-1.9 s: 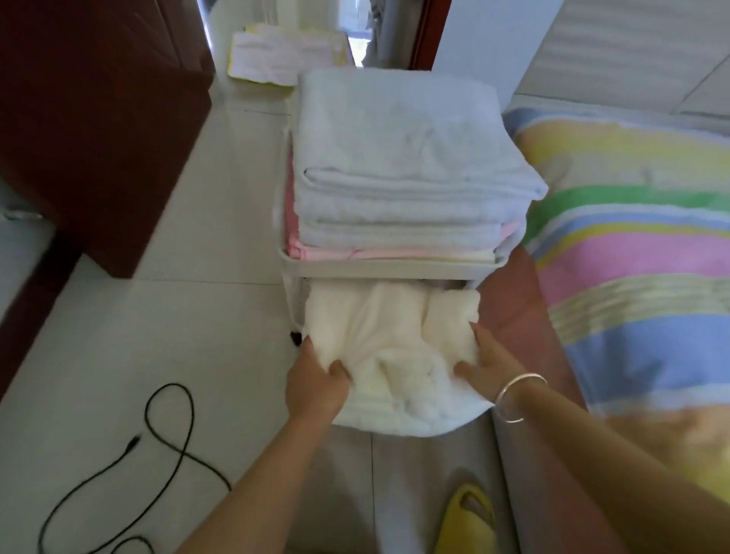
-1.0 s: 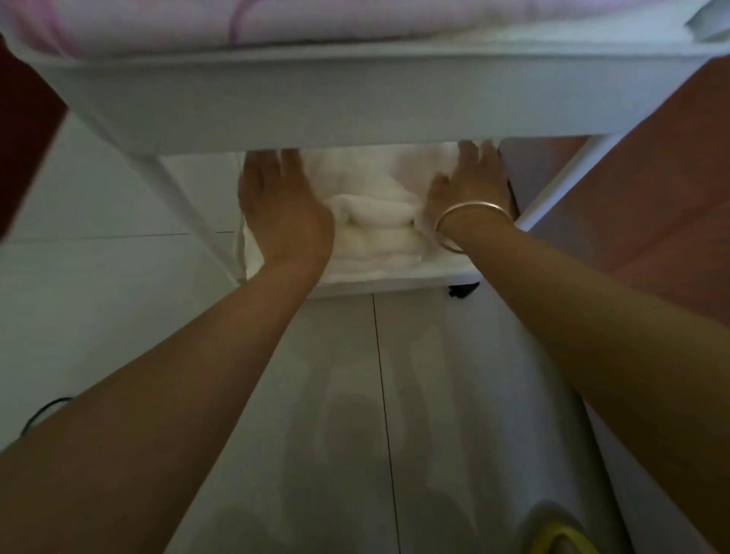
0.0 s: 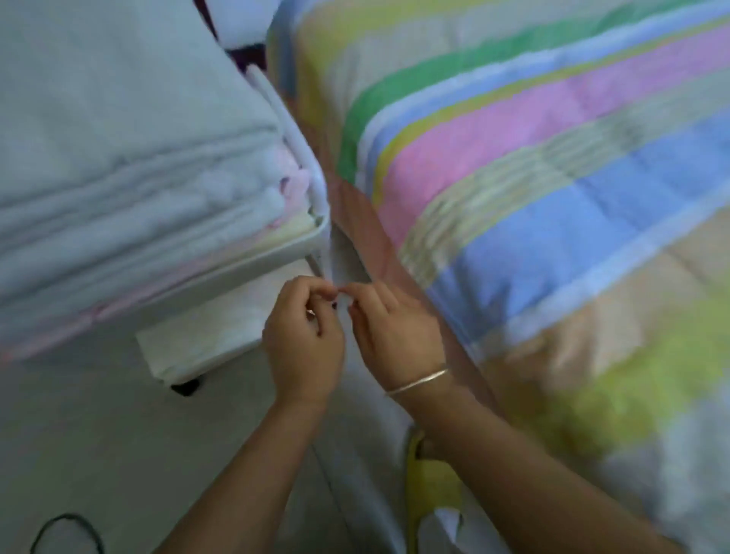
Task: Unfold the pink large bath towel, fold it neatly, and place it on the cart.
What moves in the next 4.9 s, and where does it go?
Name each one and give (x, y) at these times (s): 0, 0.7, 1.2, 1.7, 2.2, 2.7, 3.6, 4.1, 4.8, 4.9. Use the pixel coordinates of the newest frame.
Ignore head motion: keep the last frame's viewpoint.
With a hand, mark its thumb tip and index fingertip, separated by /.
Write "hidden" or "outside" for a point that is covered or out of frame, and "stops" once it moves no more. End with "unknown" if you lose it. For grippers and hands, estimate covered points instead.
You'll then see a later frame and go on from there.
left hand: (315, 296)/(335, 293) outside outside outside outside outside outside outside outside outside
right hand: (354, 301)/(344, 291) outside outside outside outside outside outside outside outside outside

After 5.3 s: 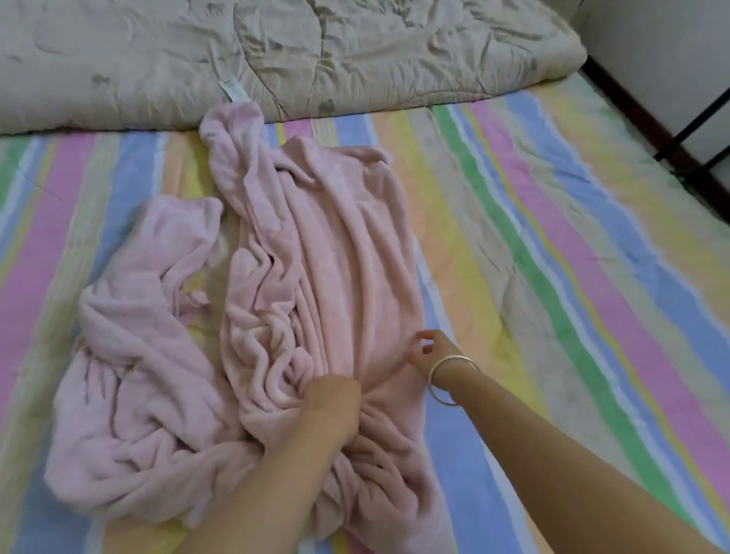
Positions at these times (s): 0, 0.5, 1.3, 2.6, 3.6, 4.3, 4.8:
pink large bath towel: (274, 354) (266, 359) (294, 346) (593, 362) (681, 372) (694, 334) (671, 331)
left hand: (348, 414)/(350, 394) (359, 423)/(353, 436) (437, 310)/(397, 292) (718, 352)/(687, 323) (687, 268)/(673, 270) outside outside
right hand: (404, 352)/(417, 336) (458, 418)/(467, 413) (434, 277)/(433, 262) outside outside outside outside

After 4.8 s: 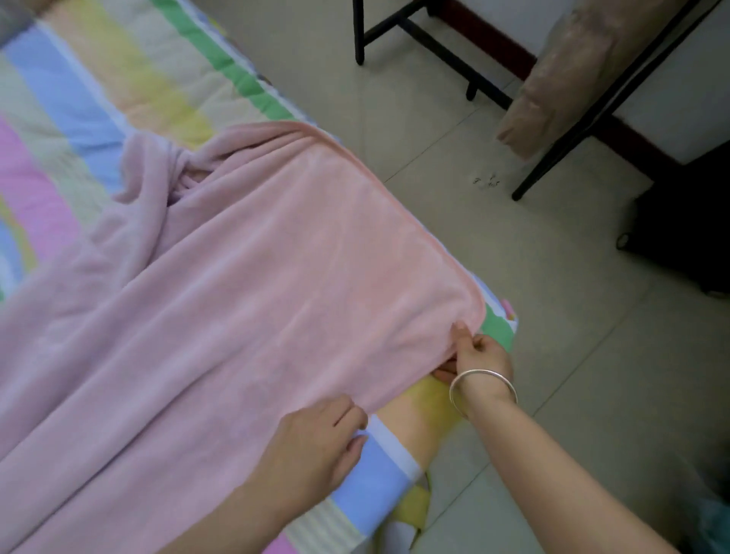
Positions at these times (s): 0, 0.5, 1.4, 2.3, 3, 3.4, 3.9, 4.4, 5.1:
pink large bath towel: (228, 343) (166, 377) (196, 439) (160, 349) (155, 322) (150, 307) (108, 251) (111, 187) (104, 167)
left hand: (364, 440)/(357, 434) (260, 493)/(259, 491) (314, 553)/outside (38, 260)/(43, 248) (58, 257)/(54, 242) (62, 251)/(62, 259) outside (28, 125)/outside (43, 114)/(6, 98)
right hand: (453, 316)/(448, 348) (446, 342)/(440, 354) (501, 359)/(504, 344) (205, 191)/(190, 146) (127, 194)/(113, 178) (137, 100)/(144, 107) (166, 101)/(186, 106) (141, 53)/(158, 30) outside

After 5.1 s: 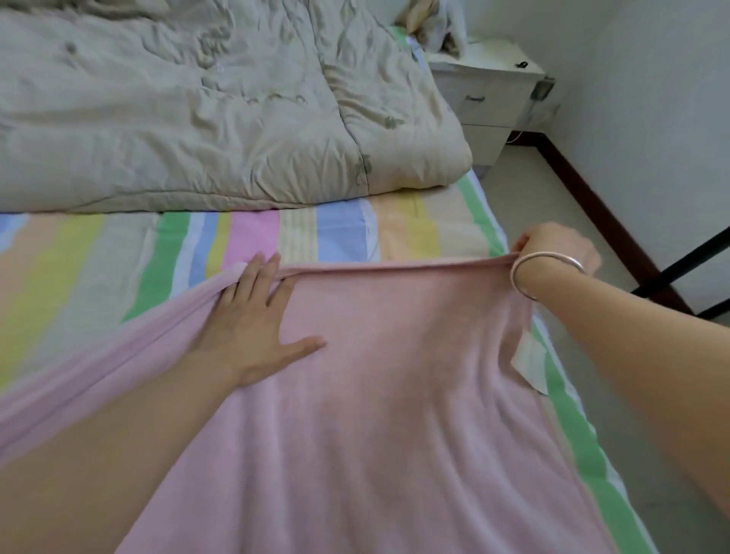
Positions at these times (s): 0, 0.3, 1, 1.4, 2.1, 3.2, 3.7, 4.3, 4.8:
pink large bath towel: (331, 423) (354, 406) (324, 448) (324, 448) (324, 448) (324, 448) hidden outside outside
left hand: (324, 336)/(293, 268) (344, 315)/(313, 266) (339, 311)/(309, 268) (325, 422)/(317, 374) unknown
right hand: (533, 252)/(523, 250) (484, 256)/(486, 248) (393, 346)/(427, 306) (399, 372)/(432, 334) unknown

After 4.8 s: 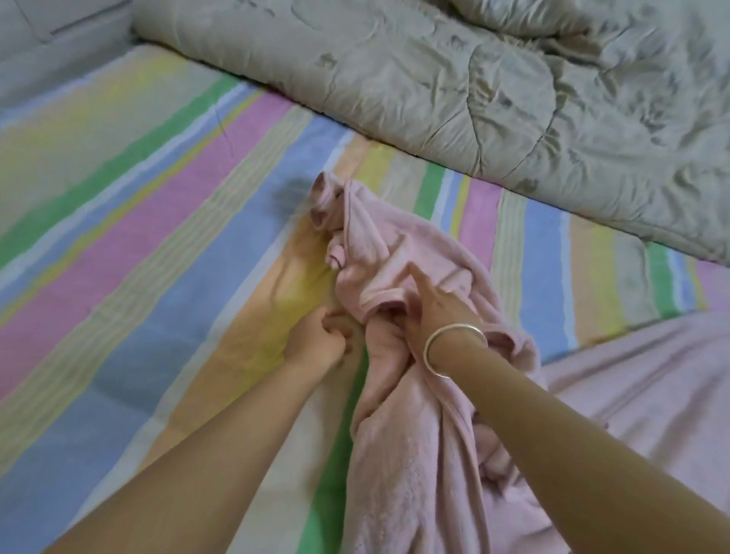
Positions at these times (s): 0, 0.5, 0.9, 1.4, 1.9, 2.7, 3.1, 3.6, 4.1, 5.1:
pink large bath towel: (479, 423) (447, 358) (401, 327) (251, 320) (236, 335) outside outside outside outside outside
left hand: (333, 329)/(348, 317) (354, 226)/(337, 242) (241, 235)/(240, 230) (69, 256)/(51, 294) (95, 263)/(98, 269) outside outside outside outside outside
right hand: (407, 301)/(414, 261) (462, 247)/(509, 216) (363, 246)/(370, 219) (176, 251)/(170, 209) (185, 247)/(199, 222) outside outside outside outside outside

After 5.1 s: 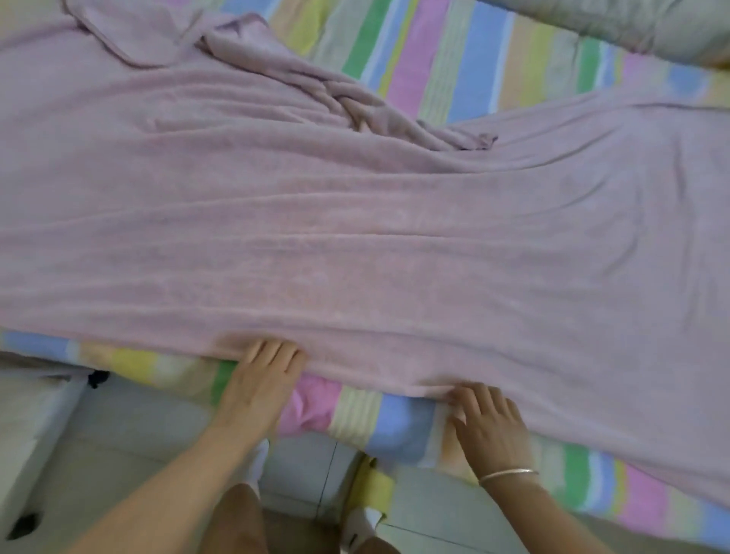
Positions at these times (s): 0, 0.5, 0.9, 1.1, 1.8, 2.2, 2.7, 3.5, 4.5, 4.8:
pink large bath towel: (365, 251) (397, 265) (420, 276) (459, 276) (540, 304) (610, 318) (652, 326) (524, 287) (524, 287) (160, 88)
left hand: (287, 385)/(293, 371) (302, 405)/(298, 407) (391, 412)/(395, 423) (443, 421)/(448, 427) (621, 478)/(608, 474) (655, 484)/(648, 477) (723, 523)/outside (472, 297)/(488, 296) (106, 52)/(120, 28) (46, 14)/outside
right hand: (461, 423)/(457, 404) (448, 464)/(467, 449) (466, 470)/(452, 460) (513, 492)/(492, 485) (717, 514)/(698, 515) outside outside (575, 335)/(583, 312) (221, 33)/(223, 4) (161, 16)/(162, 10)

